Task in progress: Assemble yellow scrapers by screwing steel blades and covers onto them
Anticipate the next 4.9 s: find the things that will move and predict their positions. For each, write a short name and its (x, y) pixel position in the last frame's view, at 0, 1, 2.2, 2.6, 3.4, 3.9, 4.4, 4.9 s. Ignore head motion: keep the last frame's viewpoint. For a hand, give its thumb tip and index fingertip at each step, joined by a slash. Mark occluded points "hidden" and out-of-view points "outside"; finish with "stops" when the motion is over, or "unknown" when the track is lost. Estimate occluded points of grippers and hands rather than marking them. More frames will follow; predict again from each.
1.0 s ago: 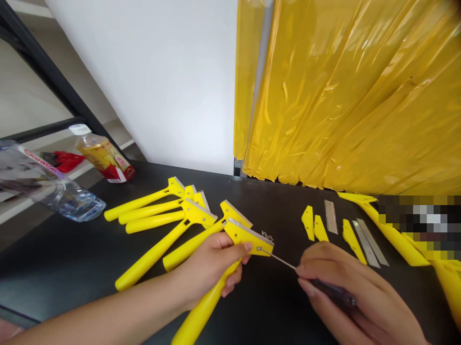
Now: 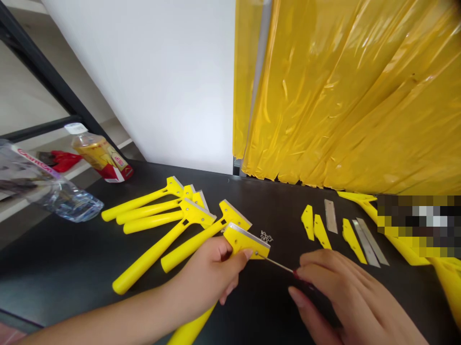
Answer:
yellow scraper with blade: (216, 287) (214, 286) (214, 287) (214, 290) (223, 273) (224, 270) (240, 300) (250, 325)
small screwdriver: (299, 275) (292, 273) (293, 270) (291, 270) (310, 247) hidden hidden hidden
small silver screw: (256, 253) (254, 249) (253, 248) (255, 252) (257, 236) (262, 237) (288, 286) (304, 327)
left hand: (252, 249)/(240, 271) (252, 245)/(238, 263) (250, 245)/(237, 263) (253, 249)/(239, 267) (240, 231)/(242, 241) (245, 228)/(251, 238) (269, 271)/(271, 283) (285, 303)/(285, 320)
right hand: (309, 285)/(298, 285) (298, 281)/(304, 292) (298, 277)/(305, 292) (295, 275)/(312, 301) (313, 250)/(295, 238) (294, 249)/(277, 241) (288, 242)/(287, 245) (285, 269)/(280, 285)

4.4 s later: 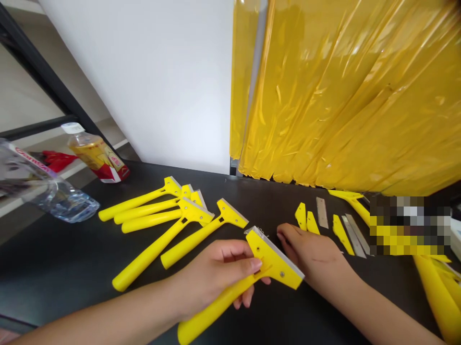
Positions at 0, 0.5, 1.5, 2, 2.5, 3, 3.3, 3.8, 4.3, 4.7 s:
yellow scraper with blade: (238, 288) (248, 310) (251, 320) (246, 305) (245, 296) (224, 252) stops
small screwdriver: hidden hidden hidden hidden hidden (307, 232) (297, 229) (295, 227) (298, 226) (298, 232)
small silver screw: (282, 274) (297, 309) (301, 333) (292, 303) (291, 283) (257, 222) (258, 225) stops
left hand: (265, 261)/(267, 273) (279, 287)/(280, 304) (282, 306)/(287, 320) (277, 285)/(274, 291) (270, 267)/(267, 264) (237, 217)/(232, 224) stops
right hand: (282, 237)/(281, 241) (279, 258)/(276, 275) (274, 275)/(271, 281) (279, 269)/(276, 282) (281, 260)/(283, 271) (296, 236)/(289, 230) (300, 231)/(296, 227) (299, 223)/(295, 224) (303, 221)/(300, 223) (302, 225)/(299, 227)

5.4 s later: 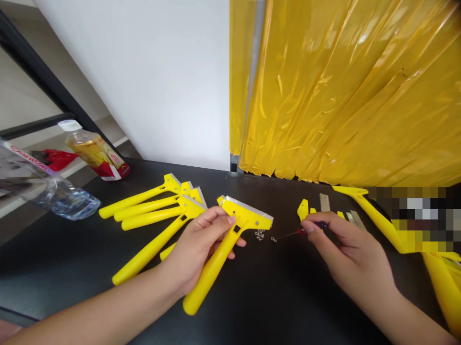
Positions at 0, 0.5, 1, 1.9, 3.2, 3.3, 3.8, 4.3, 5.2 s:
yellow scraper with blade: (221, 254) (221, 254) (220, 255) (220, 255) (233, 288) (233, 289) (233, 288) (232, 287) (225, 284)
small screwdriver: (301, 231) (302, 232) (304, 228) (302, 230) (307, 252) (306, 252) (305, 255) (306, 255) (299, 270)
small silver screw: (256, 222) (257, 222) (257, 223) (256, 222) (277, 285) (277, 285) (276, 284) (276, 281) (262, 256)
small silver screw: (274, 240) (274, 240) (273, 237) (277, 238) (259, 254) (259, 254) (258, 254) (257, 253) (251, 241)
left hand: (237, 216)/(232, 224) (236, 216)/(232, 222) (237, 216)/(233, 222) (237, 216)/(234, 223) (265, 261)/(259, 265) (265, 261)/(260, 265) (264, 261)/(257, 265) (260, 259)/(255, 260) (255, 246)/(247, 251)
right hand: (304, 225)/(303, 226) (304, 227)/(303, 227) (308, 225)/(305, 225) (304, 224)/(302, 225) (321, 254)/(314, 247) (318, 255)/(312, 247) (315, 259)/(310, 254) (318, 259)/(312, 253) (306, 275)/(300, 273)

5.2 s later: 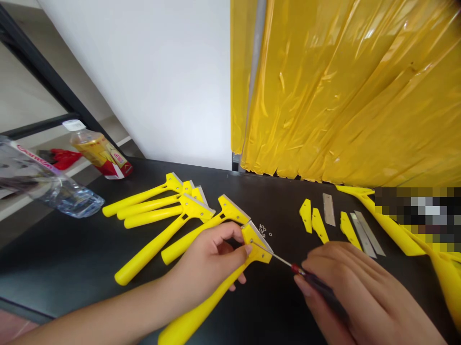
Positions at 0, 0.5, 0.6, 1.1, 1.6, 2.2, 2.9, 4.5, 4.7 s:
yellow scraper with blade: (225, 284) (224, 278) (224, 278) (225, 278) (225, 277) (224, 275) (220, 280) (203, 252) (209, 253)
small screwdriver: (300, 271) (293, 265) (294, 255) (294, 261) (293, 260) (292, 251) (286, 256) (379, 218) (427, 246)
yellow scraper handle: (380, 216) (380, 216) (380, 216) (380, 216) (380, 216) (380, 216) (380, 216) (380, 216) (401, 233)
small silver screw: (263, 256) (260, 251) (260, 251) (260, 250) (259, 249) (255, 244) hidden (237, 236) (241, 243)
small silver screw: (251, 241) (248, 236) (248, 236) (250, 237) (249, 237) (248, 234) (247, 235) (222, 222) (227, 229)
left hand: (256, 245)/(247, 250) (253, 240)/(243, 246) (254, 241)/(243, 248) (254, 243)/(248, 247) (252, 241)/(246, 245) (249, 238)/(247, 243) (247, 244)/(245, 248) (227, 242)/(225, 197) (222, 246)/(232, 205)
right hand: (307, 276)/(301, 274) (298, 270)/(296, 268) (301, 263)/(296, 250) (299, 268)/(301, 275) (298, 267)/(299, 272) (300, 260)/(296, 242) (292, 263)/(306, 290) (369, 226)/(377, 230) (405, 238)/(420, 237)

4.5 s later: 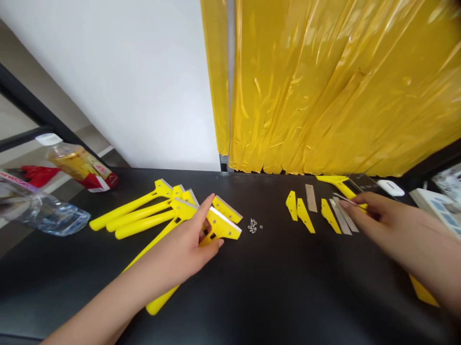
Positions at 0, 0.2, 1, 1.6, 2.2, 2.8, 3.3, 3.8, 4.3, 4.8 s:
yellow scraper with blade: (198, 251) (204, 251) (185, 263) stops
small screwdriver: (351, 201) (390, 220) (329, 218) (286, 216) (293, 219) (310, 203) (314, 201) hidden hidden hidden
yellow scraper handle: (350, 195) (367, 211) (300, 213) (219, 256) (230, 270) (227, 269) (227, 272) (229, 276) (220, 285) (220, 294)
yellow cover plate: (292, 205) (292, 205) (291, 203) (290, 202) (281, 212) (277, 212) stops
steel blade: (311, 197) (311, 197) (311, 197) (311, 197) (311, 197) (305, 190) (301, 195) (303, 200) (268, 231) (261, 246)
left hand: (220, 239)/(215, 198) (216, 244)/(223, 204) (255, 239)/(256, 212) (231, 211)/(234, 240) (248, 238)/(250, 250) (246, 239)/(247, 252) (247, 239)/(247, 253) (251, 238)/(250, 257) (258, 241)/(257, 254) (262, 247)/(257, 263)
right hand: (343, 208)/(351, 212) (373, 215)/(385, 213) (309, 243)/(321, 242) (296, 218)/(288, 210) (292, 220)/(291, 217) (313, 203)/(307, 201) (307, 204)/(311, 206) (308, 204)/(309, 206) (272, 236)/(285, 247) (266, 254)/(279, 260)

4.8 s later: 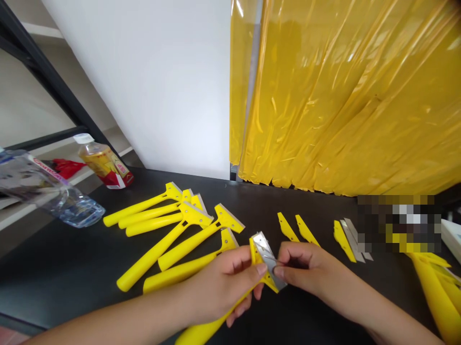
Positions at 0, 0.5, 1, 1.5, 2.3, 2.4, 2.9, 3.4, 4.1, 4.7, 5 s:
small screwdriver: hidden hidden (295, 245) hidden hidden hidden hidden (328, 258) (297, 261) (281, 262) (308, 243)
yellow scraper handle: (232, 305) (229, 305) (228, 301) (229, 302) (237, 309) (238, 307) (228, 295) (254, 283) (227, 272) (224, 275) (229, 288)
yellow cover plate: (287, 227) (287, 227) (288, 235) (293, 249) (273, 279) (274, 279) (264, 257) (285, 260) (255, 230) (245, 235) (250, 247)
steel blade: (269, 261) (267, 268) (263, 261) (264, 260) (272, 259) (273, 259) (269, 246) (287, 248) (251, 217) (249, 224) (254, 235)
left hand: (270, 263)/(263, 279) (272, 264)/(255, 290) (265, 258)/(253, 285) (263, 255)/(254, 280) (271, 266)/(269, 283) (269, 259)/(269, 284) (259, 248)/(257, 276) (276, 274)/(269, 222) (248, 226)/(253, 252) (246, 234)/(251, 264) (251, 245)/(255, 272)
right hand: (273, 270)/(286, 278) (282, 249)/(279, 260) (293, 244)/(294, 243) (287, 244)/(298, 259) (261, 270)/(280, 278) (261, 273)/(283, 278) (287, 261)/(292, 273) (290, 259)/(301, 283) (291, 238)/(275, 231) (279, 249)/(280, 254) (276, 248)/(281, 258)

